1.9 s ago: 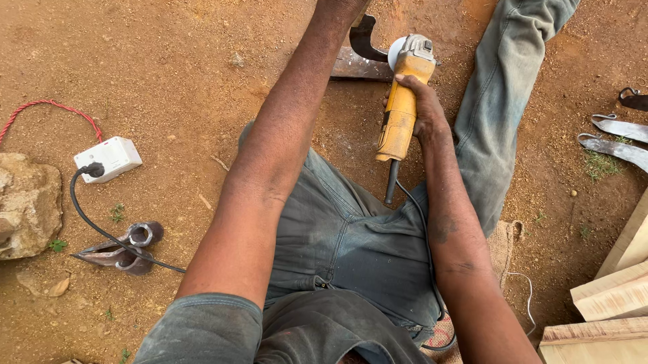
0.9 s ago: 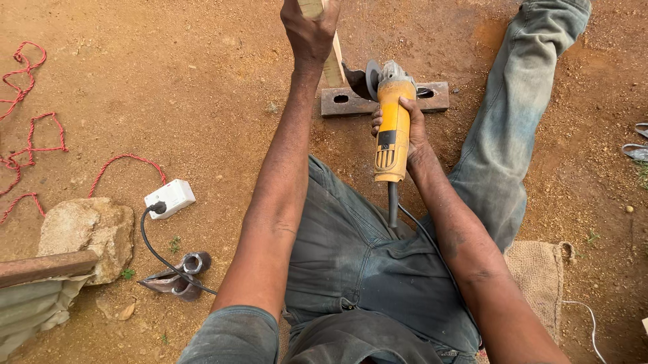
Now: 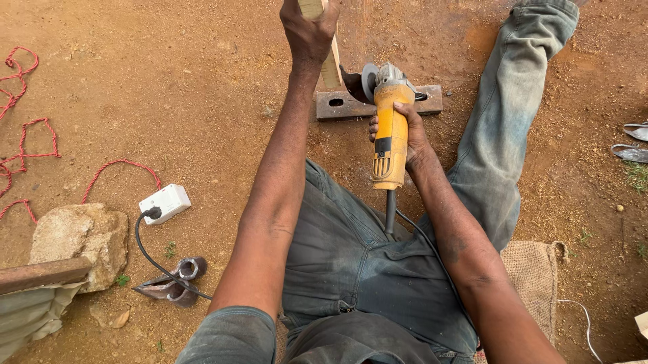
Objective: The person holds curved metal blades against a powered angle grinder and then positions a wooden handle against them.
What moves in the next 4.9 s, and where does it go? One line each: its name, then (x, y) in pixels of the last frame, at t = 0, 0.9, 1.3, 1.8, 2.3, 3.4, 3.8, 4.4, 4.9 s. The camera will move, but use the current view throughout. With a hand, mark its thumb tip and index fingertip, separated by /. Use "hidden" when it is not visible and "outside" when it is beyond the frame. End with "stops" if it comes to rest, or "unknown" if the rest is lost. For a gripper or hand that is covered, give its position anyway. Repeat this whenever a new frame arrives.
yellow angle grinder: (390, 126) (455, 100) (464, 103) (439, 147) (413, 145) (416, 139) (419, 139) (415, 134) (409, 131)
curved blade with wooden handle: (332, 67) (291, 93) (314, 122) (328, 145) stops
left hand: (329, 5)/outside (170, 85)/(167, 84) (258, 219)/(245, 216) (262, 210)/(264, 211) (410, 146)/(420, 167) (407, 136)/(422, 159) (408, 135)/(422, 156) (412, 136)/(423, 159) (399, 133)/(422, 151)
right hand: (397, 104)/(374, 112) (452, 82)/(450, 80) (466, 85)/(456, 82) (432, 126)/(432, 124) (401, 133)/(403, 133) (402, 126)/(408, 128) (405, 126)/(412, 127) (402, 125)/(408, 126) (391, 125)/(399, 124)

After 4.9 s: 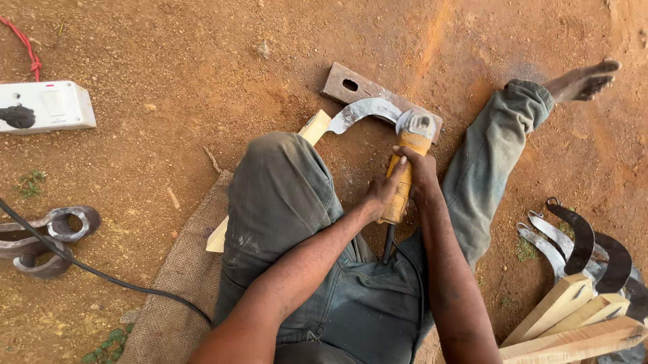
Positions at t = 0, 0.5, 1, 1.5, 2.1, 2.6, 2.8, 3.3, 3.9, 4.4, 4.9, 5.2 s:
yellow angle grinder: (406, 165) (405, 162) (390, 151) (384, 148) (385, 152) (371, 153) (385, 152) (374, 157) (383, 155) (393, 161) (394, 160) (380, 156)
left hand: (401, 164)/(403, 187) (401, 162)/(396, 185) (387, 155)/(394, 173) (381, 159)/(392, 172) (379, 160)/(393, 171) (368, 164)/(385, 171) (378, 158)/(390, 172) (375, 165)/(381, 170) (382, 162)/(385, 182) (392, 162)/(388, 182) (393, 163)/(388, 185) (380, 162)/(381, 186)
right hand: (395, 149)/(396, 148) (396, 146)/(396, 147) (382, 142)/(385, 135) (373, 148)/(373, 140) (373, 149)/(376, 140) (360, 156)/(362, 142) (369, 150)/(370, 139) (364, 154)/(366, 141) (371, 155)/(369, 145) (386, 148)/(382, 145) (386, 147)/(384, 147) (374, 149)/(372, 143)

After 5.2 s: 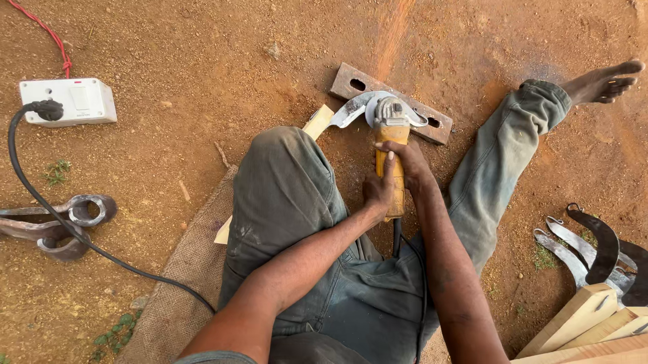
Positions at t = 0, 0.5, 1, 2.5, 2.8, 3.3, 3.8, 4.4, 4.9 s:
yellow angle grinder: (391, 155) (401, 157) (411, 161) (414, 163) (425, 173) (478, 182) (523, 210) (518, 211) (516, 208)
curved blade with wooden handle: (319, 120) (319, 120) (319, 120) (319, 120) (319, 120) (319, 120) (333, 127) (321, 102) (342, 165)
left hand: (391, 161)/(393, 185) (400, 159)/(396, 184) (409, 164)/(404, 187) (414, 163)/(406, 185) (424, 168)/(418, 192) (360, 121)/(350, 125) (242, 180)/(242, 155) (297, 143)/(297, 135) (272, 124)/(267, 121)
right hand: (385, 148)/(384, 143) (393, 145)/(393, 143) (403, 149)/(402, 150) (413, 149)/(411, 150) (422, 154)/(420, 155) (496, 168)/(476, 157) (562, 209)/(531, 180) (554, 212)/(523, 182) (549, 207)/(519, 180)

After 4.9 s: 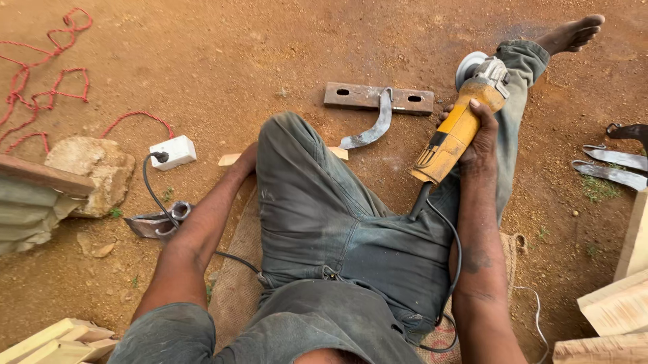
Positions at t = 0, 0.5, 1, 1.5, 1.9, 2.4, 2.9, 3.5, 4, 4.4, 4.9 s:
yellow angle grinder: (460, 121) (404, 130) (390, 130) (385, 130) (388, 125) (389, 134) (392, 139) (392, 143) (379, 152) (374, 154) (372, 154)
curved blade with wooden handle: (336, 154) (316, 148) stops
left hand: (281, 142)/(283, 146) (345, 103)/(348, 117) (390, 131)/(396, 147) (384, 128)/(391, 138) (386, 128)/(394, 142) (391, 135)/(399, 155) (392, 141)/(399, 161) (392, 149)/(401, 169) (382, 155)/(397, 173) (375, 153)/(392, 170) (372, 153)/(389, 169)
right hand: (473, 105)/(455, 102) (397, 113)/(396, 117) (375, 119)/(377, 124) (373, 121)/(376, 120) (373, 117)/(376, 119) (376, 128)/(381, 127) (377, 129)/(381, 131) (374, 137)/(384, 139) (367, 150)/(374, 149) (363, 153)/(370, 152) (358, 154)/(363, 153)

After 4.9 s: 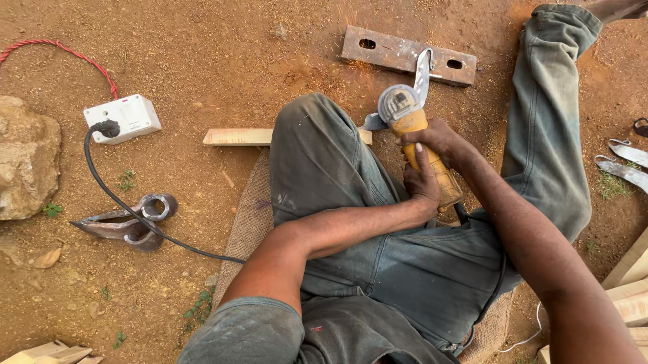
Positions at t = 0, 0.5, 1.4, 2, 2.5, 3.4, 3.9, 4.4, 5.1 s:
yellow angle grinder: (417, 145) (422, 146) (436, 132) (434, 127) (447, 104) (436, 109) (438, 105) (438, 107) (437, 112)
left hand: (422, 148)/(429, 162) (424, 147)/(429, 163) (442, 137)/(436, 152) (443, 133)/(435, 145) (449, 107)/(445, 132) (440, 111)/(440, 132) (439, 106)/(437, 120) (438, 113)/(437, 135) (441, 125)/(431, 142)
right hand: (403, 145)/(404, 138) (408, 145)/(407, 139) (424, 131)/(422, 127) (424, 123)/(426, 117) (434, 96)/(434, 91) (427, 98)/(427, 92) (428, 91)/(433, 84) (426, 98)/(428, 91) (424, 112)/(425, 107)

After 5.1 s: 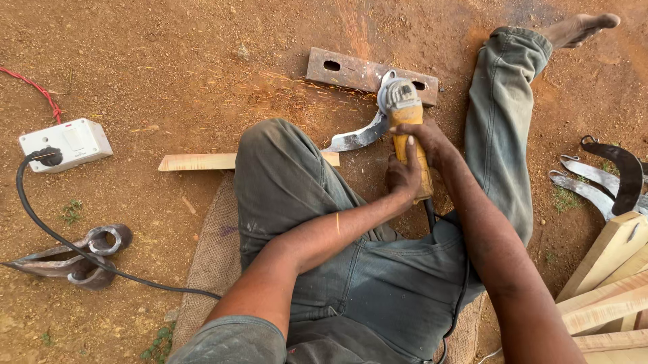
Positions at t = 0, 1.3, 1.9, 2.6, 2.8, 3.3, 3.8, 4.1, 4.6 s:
yellow angle grinder: (407, 136) (426, 142) (477, 143) (471, 155) (468, 152) (421, 149) (377, 127) (376, 124) (370, 124)
curved blade with wooden handle: (330, 159) (330, 159) (334, 148) (313, 99) (313, 92) (297, 70) (298, 57) stops
left hand: (411, 149)/(403, 164) (429, 149)/(414, 165) (227, 138)/(234, 125) (271, 39)/(241, 60) (279, 29)/(231, 69) (259, 24)/(212, 14) (267, 18)/outside (264, 16)/(239, 4) (264, 18)/(244, 9)
right hand: (394, 138)/(395, 132) (418, 136)/(415, 130) (506, 121)/(475, 110) (493, 133)/(460, 126) (489, 129)/(456, 122) (422, 130)/(407, 128) (373, 104)/(363, 110) (371, 105)/(363, 107) (367, 102)/(360, 105)

